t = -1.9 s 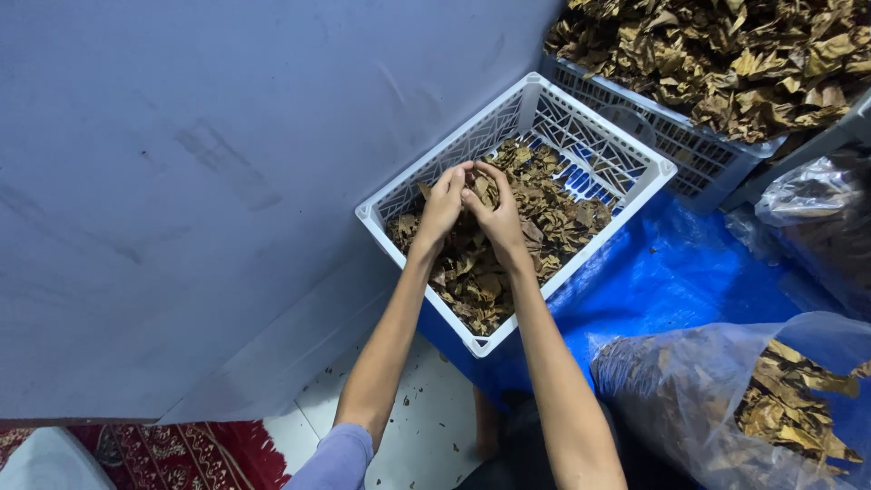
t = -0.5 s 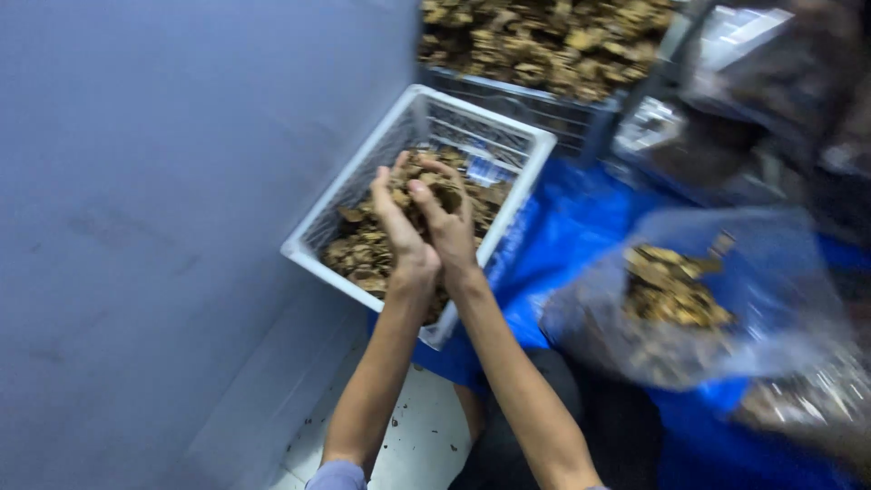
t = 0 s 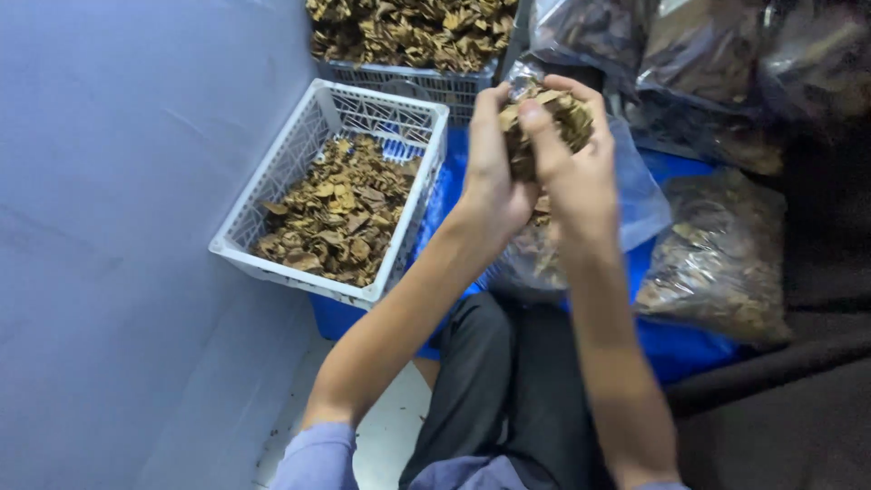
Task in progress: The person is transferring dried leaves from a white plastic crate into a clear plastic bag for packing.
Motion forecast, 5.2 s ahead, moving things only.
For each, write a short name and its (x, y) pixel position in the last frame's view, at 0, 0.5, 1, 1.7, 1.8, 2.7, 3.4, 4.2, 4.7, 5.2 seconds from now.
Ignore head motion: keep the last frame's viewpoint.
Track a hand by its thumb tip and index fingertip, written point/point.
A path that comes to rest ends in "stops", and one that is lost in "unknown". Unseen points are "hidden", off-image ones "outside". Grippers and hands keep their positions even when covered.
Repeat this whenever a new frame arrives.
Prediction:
open clear plastic bag of dried leaves: (578, 225) (578, 225) (553, 232) (546, 237) (535, 245) stops
handful of dried leaves: (542, 129) (554, 191) hidden hidden hidden hidden hidden hidden hidden hidden
left hand: (502, 90)/(534, 100) (590, 121)/(546, 137) (497, 202)/(486, 171) (482, 196)/(484, 193) (469, 194)/(477, 187) (271, 236)/(267, 218) (288, 223)/(290, 230) (271, 220)/(283, 228) (258, 216)/(259, 225) (267, 218)/(277, 219)
right hand: (526, 115)/(545, 83) (554, 196)/(569, 163) (542, 252)/(517, 216) (574, 199)/(542, 195) (548, 209)/(530, 200) (374, 253)/(357, 238) (314, 253)/(309, 231) (294, 242)/(288, 223) (286, 217)/(289, 200) (286, 229)/(282, 219)

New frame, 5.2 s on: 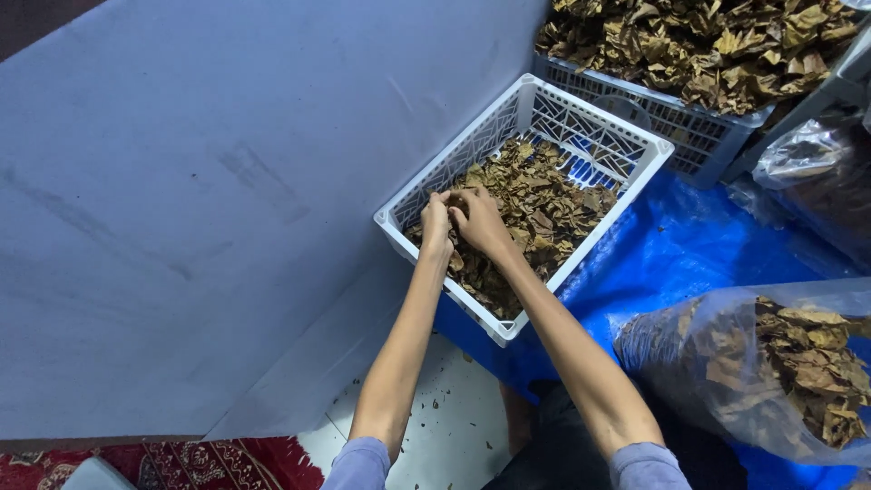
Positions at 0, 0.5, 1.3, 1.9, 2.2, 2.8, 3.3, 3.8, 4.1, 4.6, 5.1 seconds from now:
open clear plastic bag of dried leaves: (755, 370) (755, 370) (755, 370) (755, 370) (755, 370) (755, 370) (755, 370) (819, 383) (828, 389) (807, 373) (819, 383)
handful of dried leaves: (456, 215) (474, 198) (497, 180) (616, 198) outside outside hidden hidden hidden hidden hidden
left hand: (439, 190)/(444, 192) (448, 173)/(460, 180) (444, 164)/(479, 144) (569, 168)/(617, 146) outside outside outside (785, 329)/(784, 310) (783, 322)/(801, 300) (826, 310)/(792, 302) (842, 323)/(815, 317)
right hand: (452, 208)/(451, 194) (477, 181)/(485, 151) (515, 162)/(522, 145) (624, 203)/(657, 188) outside outside outside (816, 404)/(809, 367) (829, 416)/(799, 400) (777, 382)/(769, 340) (853, 479)/(804, 397)

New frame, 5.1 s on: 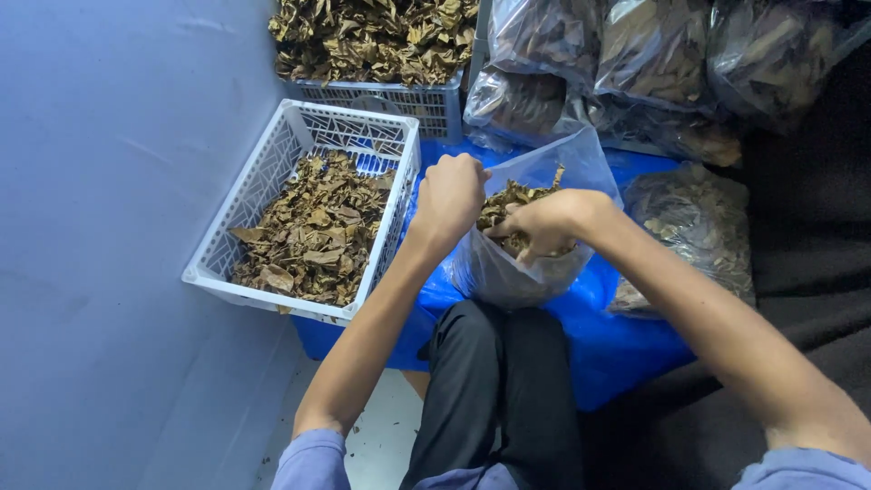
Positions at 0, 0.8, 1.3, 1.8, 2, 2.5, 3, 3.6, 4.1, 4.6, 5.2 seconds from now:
open clear plastic bag of dried leaves: (528, 226) (531, 224) (526, 231) (529, 230) (532, 229) (529, 232) (532, 232) (540, 236) (527, 234) (530, 245) (543, 225)
left hand: (484, 177)/(480, 182) (486, 164)/(483, 180) (489, 158)/(488, 176) (481, 158)/(482, 177) (481, 159)/(483, 177) (515, 171)/(506, 126) (569, 167)/(587, 141) (600, 157)/(598, 155) (593, 159)/(590, 157) (598, 164)/(589, 160) (570, 173)/(567, 111)
right hand: (525, 268)/(498, 236) (528, 254)/(494, 221) (496, 242)/(502, 210) (525, 205)/(512, 186) (500, 212)/(527, 208) (497, 205)/(521, 194) (506, 211)/(514, 194) (494, 225)/(506, 203) (492, 215)/(512, 210) (498, 211)/(510, 209) (497, 228)/(501, 215)

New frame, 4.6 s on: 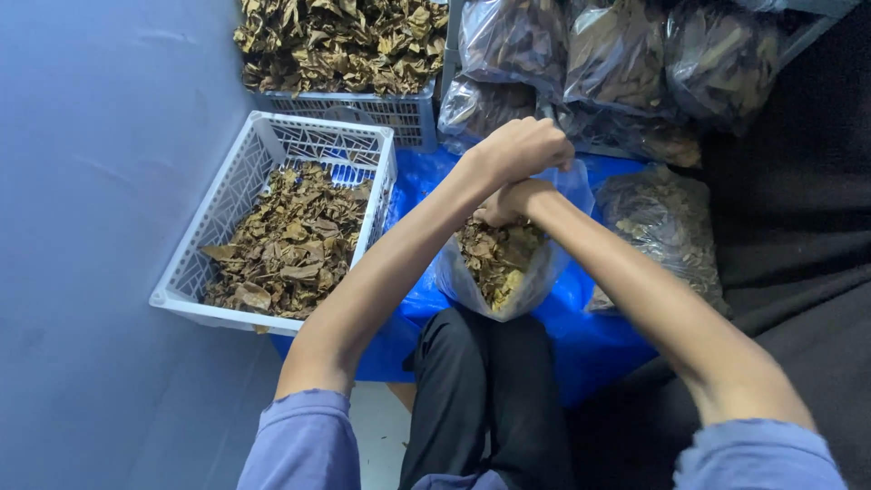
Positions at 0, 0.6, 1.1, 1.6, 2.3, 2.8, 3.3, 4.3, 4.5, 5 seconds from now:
open clear plastic bag of dried leaves: (506, 248) (518, 228) (501, 243) (506, 241) (499, 228) (501, 236) (490, 229) (490, 232) stops
left hand: (566, 167)/(558, 164) (541, 177)/(535, 118) (496, 288)/(444, 269) (476, 274)/(470, 269) (462, 233)/(435, 247) (447, 243)/(430, 241) (447, 235)/(425, 248) (430, 237)/(427, 247) stops
right hand: (474, 216)/(485, 214) (473, 232)/(477, 220) (495, 220)/(481, 220) (509, 296)/(512, 305) (479, 261)/(479, 264) (483, 291)/(485, 282) (490, 294)/(497, 299) (430, 258)/(436, 264) (437, 253)/(444, 267) (454, 266)/(460, 248)

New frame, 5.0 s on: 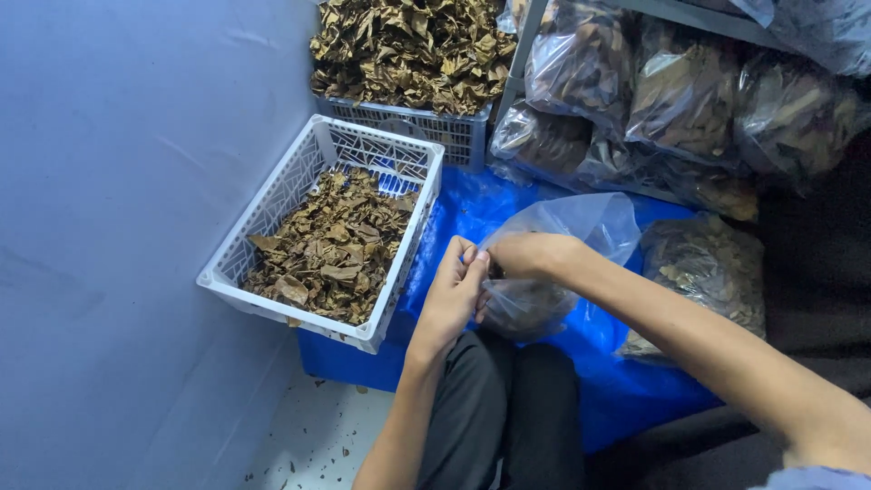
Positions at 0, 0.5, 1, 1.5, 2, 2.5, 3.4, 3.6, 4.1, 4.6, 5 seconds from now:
open clear plastic bag of dried leaves: (547, 267) (547, 264) (547, 262) (547, 265) (584, 270) (590, 283) (565, 288) (566, 290) (567, 285) (562, 279) (550, 274)
left hand: (482, 252)/(475, 264) (481, 250)/(474, 261) (486, 256)/(477, 267) (479, 257)/(473, 267) (546, 256)/(540, 251) (559, 284)/(565, 288) (558, 298)/(540, 297) (553, 295)/(541, 296) (557, 289)/(548, 296) (478, 242)/(509, 200) (460, 221)/(451, 230)
right hand: (494, 290)/(501, 273) (499, 278)/(507, 278) (503, 280)/(493, 281) (483, 283)/(495, 283) (638, 296)/(595, 263) (627, 285)/(626, 296) (617, 298)/(619, 304) (610, 293)/(611, 297) (625, 296)/(625, 298) (628, 332)/(631, 302) (640, 309)/(642, 298)

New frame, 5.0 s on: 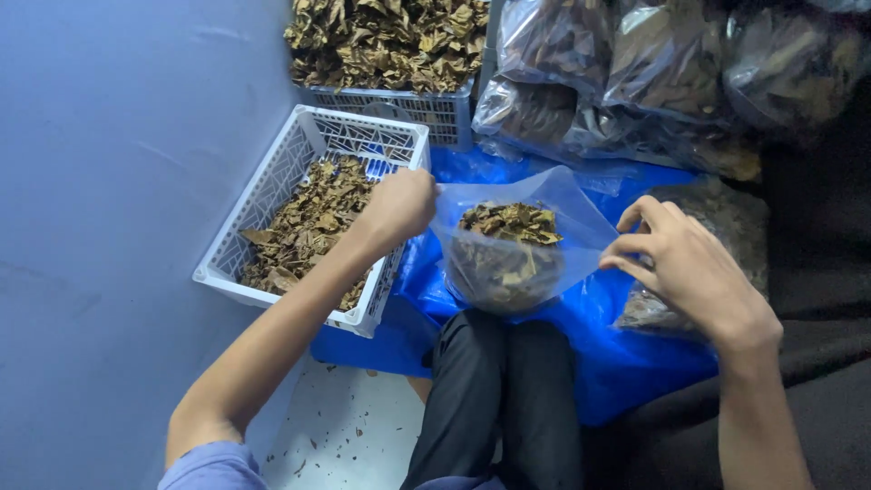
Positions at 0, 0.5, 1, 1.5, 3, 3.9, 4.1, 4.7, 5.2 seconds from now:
handful of dried leaves: hidden hidden hidden hidden (262, 203) (257, 206) (248, 204) (403, 198) (516, 219)
left hand: (427, 196)/(420, 206) (445, 179)/(445, 211) (422, 169)/(436, 179) (219, 259)/(210, 230) (219, 203)/(231, 198) (208, 195)/(233, 188) (196, 201)/(226, 182) (334, 149)/(351, 136) (508, 144)/(518, 173)
right hand: (602, 270)/(608, 260) (508, 218)/(509, 216) (486, 276)/(510, 266) (284, 249)/(283, 216) (242, 174)/(246, 169) (245, 184)/(244, 183) (239, 179)/(237, 176) (442, 167)/(417, 156) (540, 158)/(522, 168)

